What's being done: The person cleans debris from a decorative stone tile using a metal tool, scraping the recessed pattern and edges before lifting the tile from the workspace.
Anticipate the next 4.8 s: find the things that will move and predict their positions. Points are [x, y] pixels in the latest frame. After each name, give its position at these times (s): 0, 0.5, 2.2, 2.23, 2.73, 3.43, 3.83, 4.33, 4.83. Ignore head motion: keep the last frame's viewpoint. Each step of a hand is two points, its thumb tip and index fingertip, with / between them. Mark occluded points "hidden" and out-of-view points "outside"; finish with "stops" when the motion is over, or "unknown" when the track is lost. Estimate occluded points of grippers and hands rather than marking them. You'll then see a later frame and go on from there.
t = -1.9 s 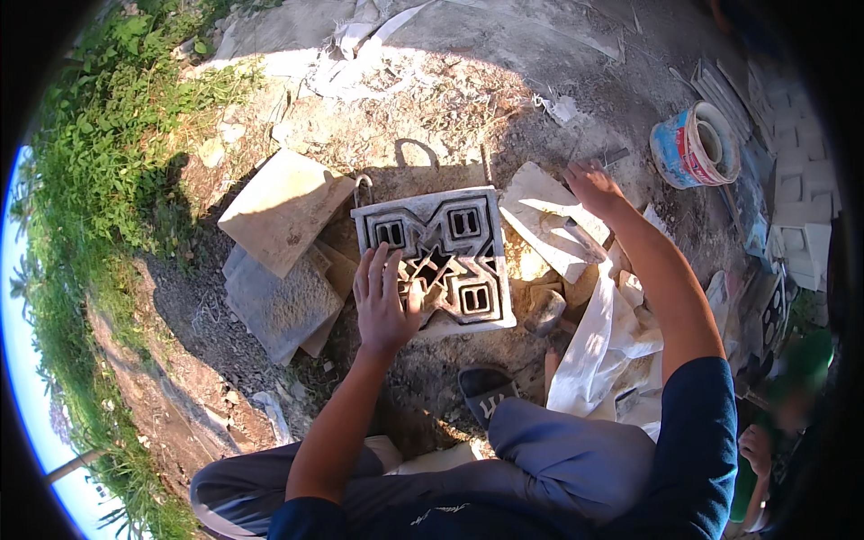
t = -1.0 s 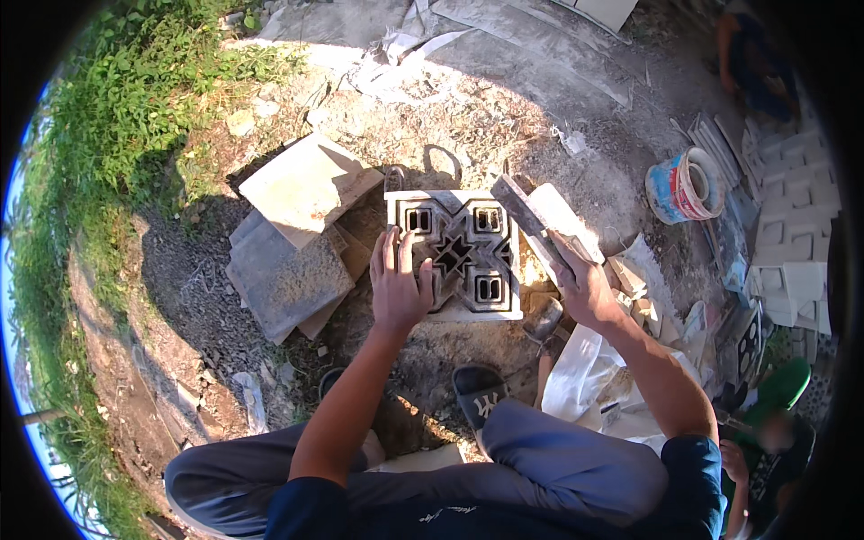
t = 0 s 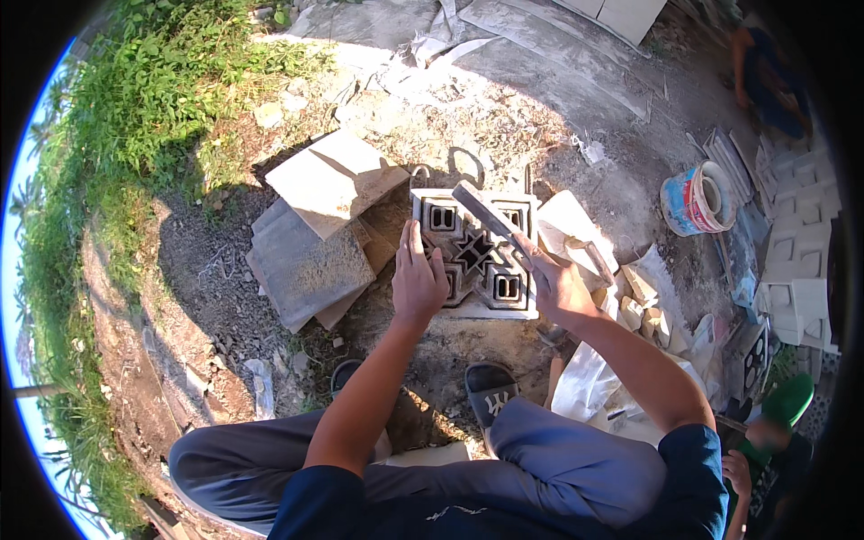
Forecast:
long-handled flat metal scraper: [475, 204] [454, 216] [459, 273] [471, 263] [485, 259] [513, 278] [542, 260] [594, 195] [589, 219]
left hand: [434, 251]/[415, 223] [424, 255]/[408, 225] [394, 251]/[397, 243] [395, 250]/[398, 243] [395, 249]/[401, 248] [396, 254]/[396, 244] [396, 253]/[397, 247] [428, 254]/[413, 234] [444, 258]/[440, 229]
right hand: [537, 272]/[520, 237] [519, 274]/[491, 237] [533, 330]/[509, 291] [535, 328]/[514, 288] [553, 318]/[530, 283] [573, 337]/[557, 304] [586, 316]/[573, 283] [616, 240]/[617, 229] [603, 231]/[603, 225]

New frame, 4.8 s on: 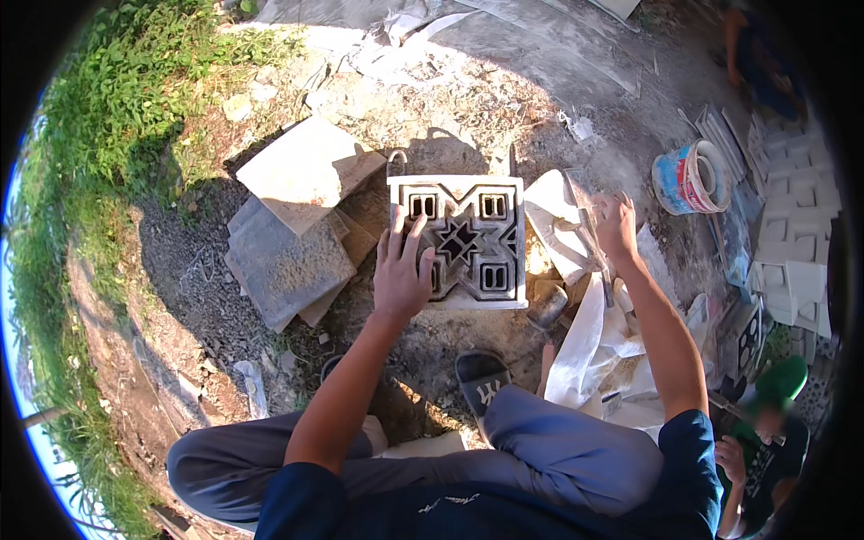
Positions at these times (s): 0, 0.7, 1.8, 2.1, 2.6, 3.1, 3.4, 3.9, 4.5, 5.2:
left hand: [426, 248]/[420, 218] [421, 224]/[415, 191] [422, 229]/[417, 196] [423, 228]/[419, 196] [426, 235]/[420, 197] [425, 238]/[421, 197] [423, 232]/[420, 198] [415, 234]/[412, 195] [426, 245]/[418, 212] [432, 248]/[422, 214]
right hand: [593, 211]/[594, 205] [469, 263]/[472, 249] [464, 259]/[471, 253] [468, 257]/[473, 257] [457, 268]/[474, 244] [458, 261]/[475, 247] [463, 261]/[471, 248] [510, 251]/[498, 244] [505, 273]/[502, 270] [487, 284]/[493, 282]

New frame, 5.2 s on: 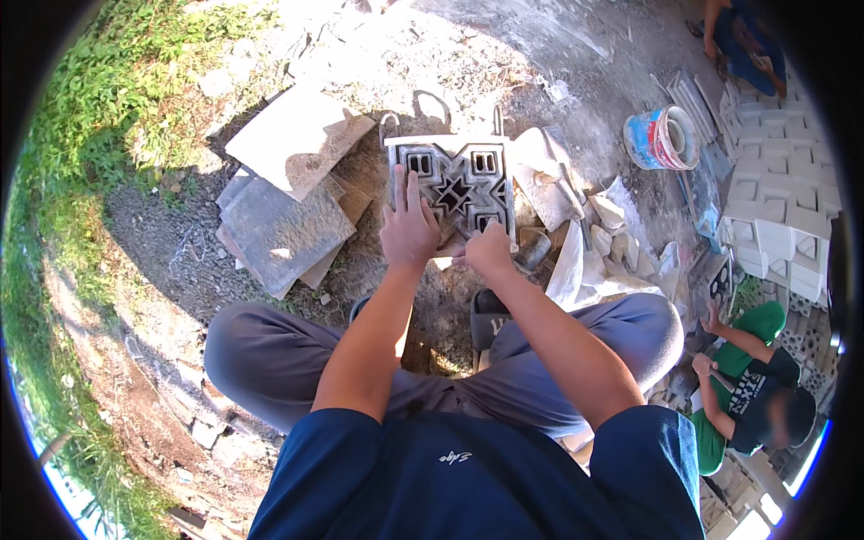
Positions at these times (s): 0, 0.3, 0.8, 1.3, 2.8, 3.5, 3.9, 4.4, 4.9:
long-handled flat metal scraper: [555, 157] [555, 157] [555, 157] [555, 157] [567, 76] [495, 169] [499, 164] [483, 174] [459, 200]
left hand: [420, 204]/[409, 174] [415, 204]/[404, 175] [415, 208]/[404, 178] [426, 206]/[404, 174] [454, 216]/[431, 174] [445, 213]/[428, 177] [445, 212]/[427, 176] [413, 199]/[407, 174] [387, 198]/[394, 175]
right hand: [470, 233]/[475, 232] [478, 237]/[475, 231] [478, 234]/[475, 225] [486, 217]/[478, 211] [555, 161]/[555, 184] [520, 231]/[521, 207] [519, 232]/[520, 206] [510, 235]/[511, 214] [492, 253]/[491, 236]

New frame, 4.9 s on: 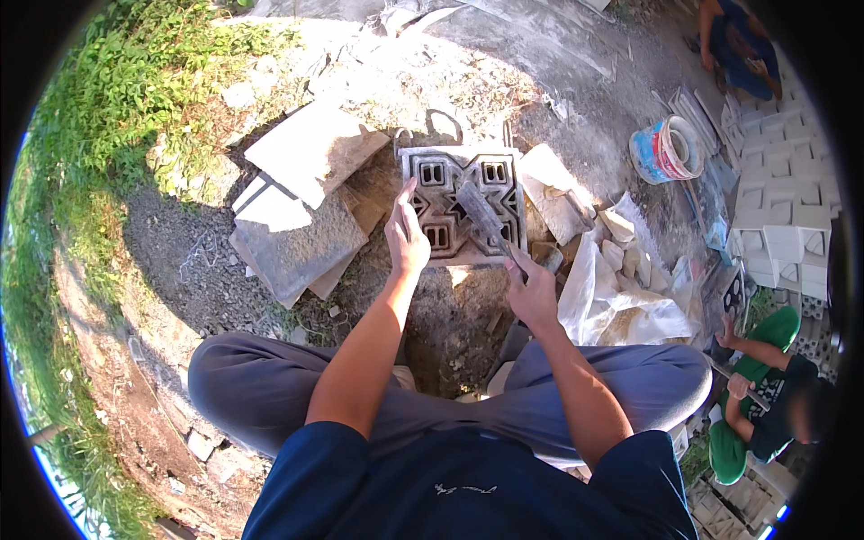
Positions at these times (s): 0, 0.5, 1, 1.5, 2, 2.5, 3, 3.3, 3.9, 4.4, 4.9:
long-handled flat metal scraper: [478, 209] [480, 205] [465, 218] [440, 244] [454, 235] [440, 216] [423, 212] [426, 208] [426, 209] [428, 224] [535, 169]
left hand: [407, 204]/[414, 182] [401, 204]/[411, 185] [381, 210]/[398, 190] [375, 214]/[410, 198] [385, 211]/[410, 200] [395, 211]/[414, 198] [391, 211]/[411, 198] [392, 210]/[413, 198] [392, 211]/[413, 198] [392, 212]/[413, 200] [422, 202]/[406, 191]
right hand: [510, 262]/[510, 245] [514, 257]/[515, 244] [504, 264]/[505, 256] [485, 282]/[489, 286] [490, 277]/[494, 276] [481, 262]/[484, 259] [475, 254]/[472, 243] [478, 251]/[478, 241] [482, 245]/[480, 231] [476, 258]/[478, 251] [546, 216]/[546, 220]

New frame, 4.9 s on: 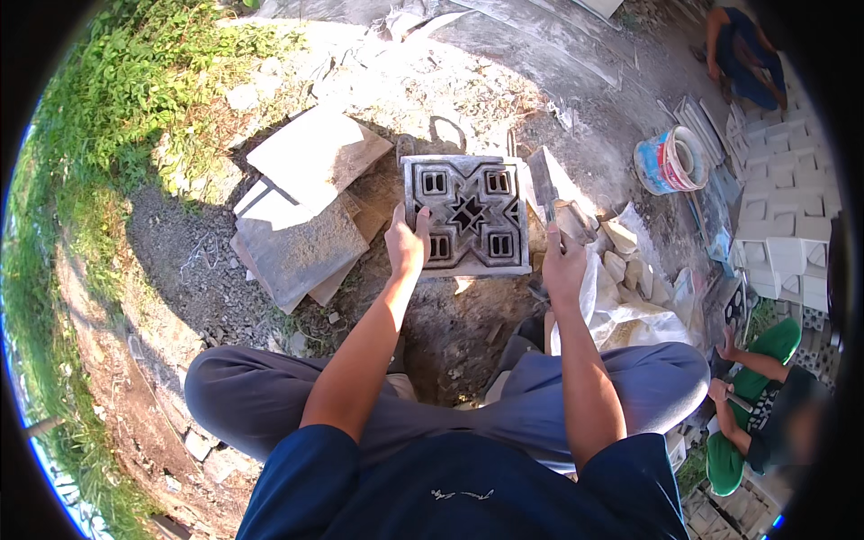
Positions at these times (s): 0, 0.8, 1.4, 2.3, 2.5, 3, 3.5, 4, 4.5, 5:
long-handled flat metal scraper: [541, 180] [533, 207] stops
left hand: [426, 210]/[411, 199] [447, 221]/[428, 199] [447, 219]/[429, 198] [432, 208]/[404, 191] [419, 205]/[402, 215] [420, 209]/[411, 230] [423, 215]/[412, 232] [423, 218]/[412, 233] [426, 221]/[412, 234] [424, 214]/[412, 231]
right hand: [551, 228]/[551, 232] [539, 243]/[548, 237] [545, 242]/[552, 236] [489, 206]/[486, 203] [484, 211]/[481, 207] [458, 218]/[480, 212] [456, 228]/[479, 226] [452, 242]/[462, 243] [439, 241]/[456, 253] [475, 233]/[474, 228]

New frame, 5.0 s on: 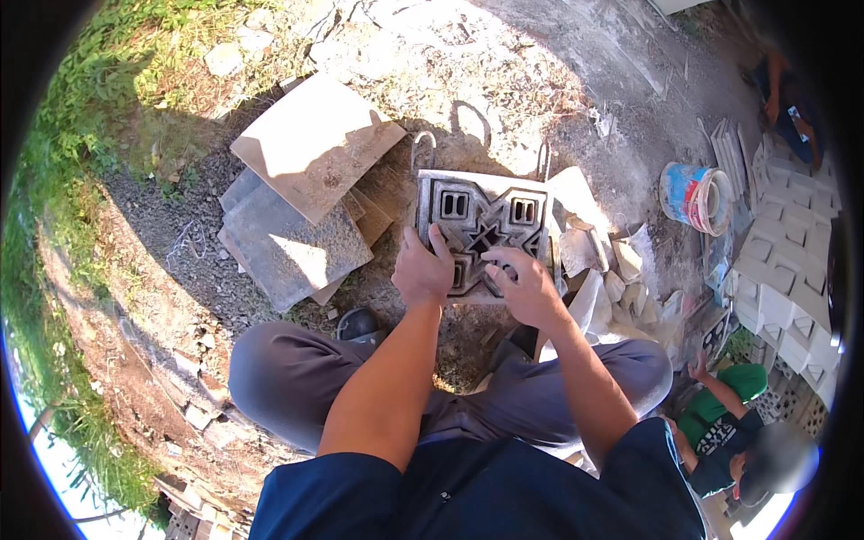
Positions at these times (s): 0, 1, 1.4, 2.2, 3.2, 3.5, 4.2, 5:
long-handled flat metal scraper: [553, 229] [553, 229] [553, 229] [553, 229] [545, 242] [471, 241] [468, 273] [444, 227]
left hand: [435, 228]/[418, 239] [429, 226]/[408, 235] [428, 225]/[406, 233] [424, 224]/[403, 233] [427, 238]/[422, 231] [425, 238]/[426, 232] [418, 231]/[428, 212] [415, 235]/[422, 217]
right hand: [490, 268]/[487, 256] [494, 281]/[498, 275] [481, 271]/[479, 272] [562, 247]/[558, 242] [538, 302]/[537, 308] [495, 296]/[500, 302] [487, 327]/[491, 333] [471, 283]/[477, 294]

